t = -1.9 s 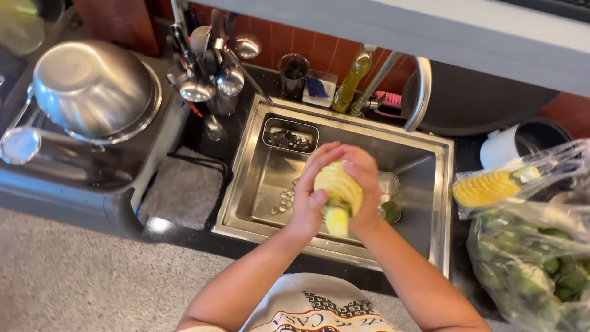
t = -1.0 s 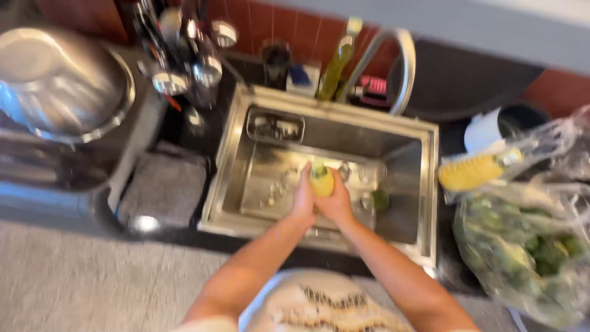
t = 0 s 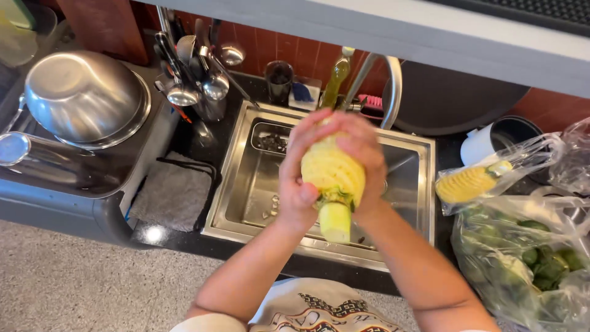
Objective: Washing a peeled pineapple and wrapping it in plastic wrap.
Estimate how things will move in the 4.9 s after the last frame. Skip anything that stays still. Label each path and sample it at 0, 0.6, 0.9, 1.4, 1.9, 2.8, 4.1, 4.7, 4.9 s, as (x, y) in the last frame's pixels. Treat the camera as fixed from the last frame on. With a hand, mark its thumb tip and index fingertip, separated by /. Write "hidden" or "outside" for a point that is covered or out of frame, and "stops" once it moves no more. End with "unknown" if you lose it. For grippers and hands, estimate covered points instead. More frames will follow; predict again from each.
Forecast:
peeled pineapple: (333, 175) (326, 166) (249, 205) outside outside (61, 296) (338, 189) (335, 182) (363, 167)
left hand: (311, 184)/(331, 131) (290, 169)/(306, 164) (218, 242)/(246, 223) outside/(29, 330) outside outside/(28, 291) (319, 193)/(333, 191) (321, 185)/(335, 190) (323, 157)/(339, 155)
right hand: (311, 177)/(340, 148) (323, 168)/(327, 151) (255, 201)/(242, 196) outside/(8, 293) outside (99, 253)/(121, 268) (320, 207)/(338, 171) (326, 195)/(342, 171) (329, 189)/(360, 153)

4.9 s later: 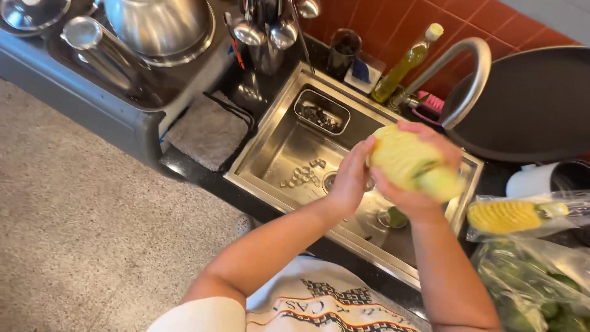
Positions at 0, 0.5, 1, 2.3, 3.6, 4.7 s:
peeled pineapple: (407, 160) (358, 169) (259, 188) outside outside outside
left hand: (365, 139)/(380, 144) (288, 188)/(308, 198) (232, 229)/(228, 188) outside outside outside
right hand: (366, 171)/(416, 141) (366, 153)/(358, 152) (255, 199)/(258, 153) outside outside outside

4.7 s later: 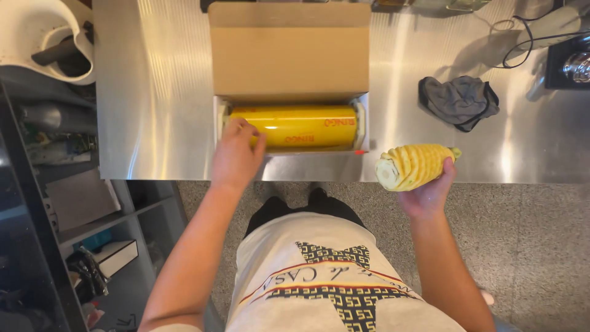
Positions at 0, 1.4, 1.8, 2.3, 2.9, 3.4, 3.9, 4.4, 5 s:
peeled pineapple: (415, 166) (405, 177) (400, 173) (382, 179) (378, 178) (336, 173) (277, 142) (285, 143) (294, 137)
cardboard box with yellow plastic wrap roll: (290, 106) (295, 94) stops
clear plastic wrap sheet: hidden hidden (318, 136) (311, 128) (337, 124) (329, 124) (292, 127) stops
left hand: (262, 138)/(256, 137) (351, 148)/(332, 140) (342, 149)/(333, 148) (334, 123)/(325, 127) (339, 116)/(328, 123) (359, 103)/(347, 109) (363, 113)/(349, 117) (351, 139)/(349, 132) (362, 134)/(353, 130)
right hand: (452, 158)/(419, 144) (441, 168)/(411, 157) (432, 165)/(404, 155) (408, 171)/(389, 162) (401, 170)/(380, 159) (359, 159)/(338, 151) (321, 143)/(312, 138) (318, 138)/(309, 136) (327, 141)/(316, 135)

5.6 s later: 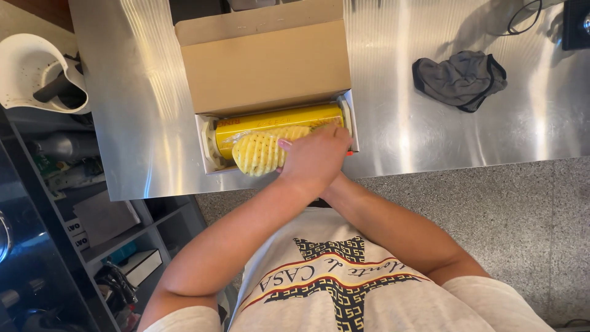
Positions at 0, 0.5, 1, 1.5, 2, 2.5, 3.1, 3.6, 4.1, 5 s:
peeled pineapple: (269, 149) (280, 147) (284, 142) (283, 138) (281, 126) (281, 109) (279, 111) (261, 123) (279, 140) (281, 128)
clear plastic wrap sheet: (275, 136) (276, 141) (293, 141) (295, 138) (283, 128) (282, 112) (279, 111) (263, 114) (255, 116) (238, 135)
left hand: (343, 147)/(338, 142) (327, 173)/(331, 152) (290, 168)/(272, 119) (282, 162)/(271, 119) (280, 151)/(275, 108) (279, 137)/(274, 91) (276, 142)/(266, 90) (239, 140)/(243, 90) (217, 106)/(221, 97) (221, 181)/(222, 169)
right hand: (287, 144)/(289, 141) (317, 148)/(307, 137) (294, 157)/(301, 124) (304, 163)/(308, 144) (290, 148)/(283, 105) (292, 133)/(285, 89) (296, 137)/(280, 88) (305, 138)/(289, 95) (299, 155)/(294, 116) (308, 147)/(299, 110)

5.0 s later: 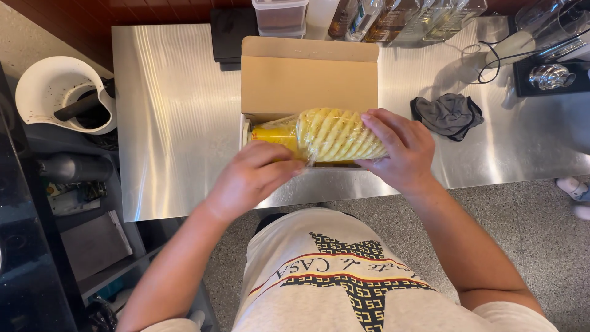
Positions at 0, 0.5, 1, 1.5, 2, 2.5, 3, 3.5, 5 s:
peeled pineapple: (341, 136) (334, 140) (324, 141) (327, 143) (312, 134) (309, 116) (318, 105) (323, 116) (356, 117)
clear plastic wrap sheet: (309, 138) (314, 140) (322, 140) (327, 143) (312, 134) (309, 118) (317, 108) (323, 116) (323, 110)
left hand: (294, 177)/(298, 166) (306, 165)/(282, 97) (307, 166)/(313, 120) (302, 162)/(320, 145) (292, 137)/(286, 93) (305, 141)/(298, 100) (312, 136)/(303, 76) (301, 138)/(300, 97) (296, 104)/(298, 104)
right hand: (357, 154)/(367, 117) (347, 152)/(357, 123) (339, 158)/(334, 132) (350, 172)/(321, 108) (327, 149)/(318, 112) (329, 123)/(317, 103) (328, 124)/(329, 79) (337, 133)/(344, 94) (367, 146)/(352, 92)

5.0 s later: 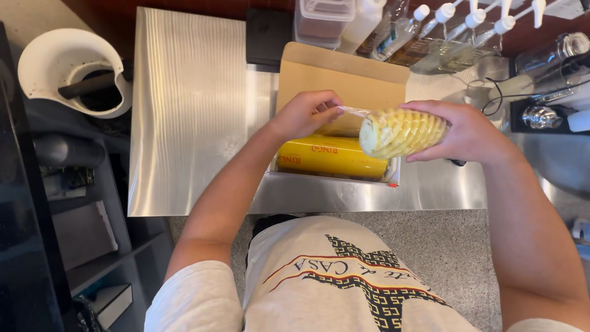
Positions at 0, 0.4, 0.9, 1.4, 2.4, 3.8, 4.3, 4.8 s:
peeled pineapple: (404, 133) (363, 119) (348, 107) (353, 117) (393, 148) (348, 257) (330, 256) (318, 241)
clear plastic wrap sheet: (369, 122) (354, 121) (343, 111) (352, 120) (400, 143) (358, 219) (340, 209) (329, 201)
left hand: (340, 112)/(339, 112) (335, 103)/(335, 110) (353, 103)/(327, 97) (360, 116)/(341, 101) (383, 180)/(380, 102) (329, 280)/(340, 239) (308, 278)/(331, 242) (299, 262)/(319, 229)
right hand: (412, 162)/(403, 109) (371, 148)/(371, 103) (352, 133)/(356, 104) (351, 136)/(363, 119) (398, 150)/(437, 126) (351, 202)/(353, 206) (371, 233)/(373, 218) (398, 204)/(401, 198)

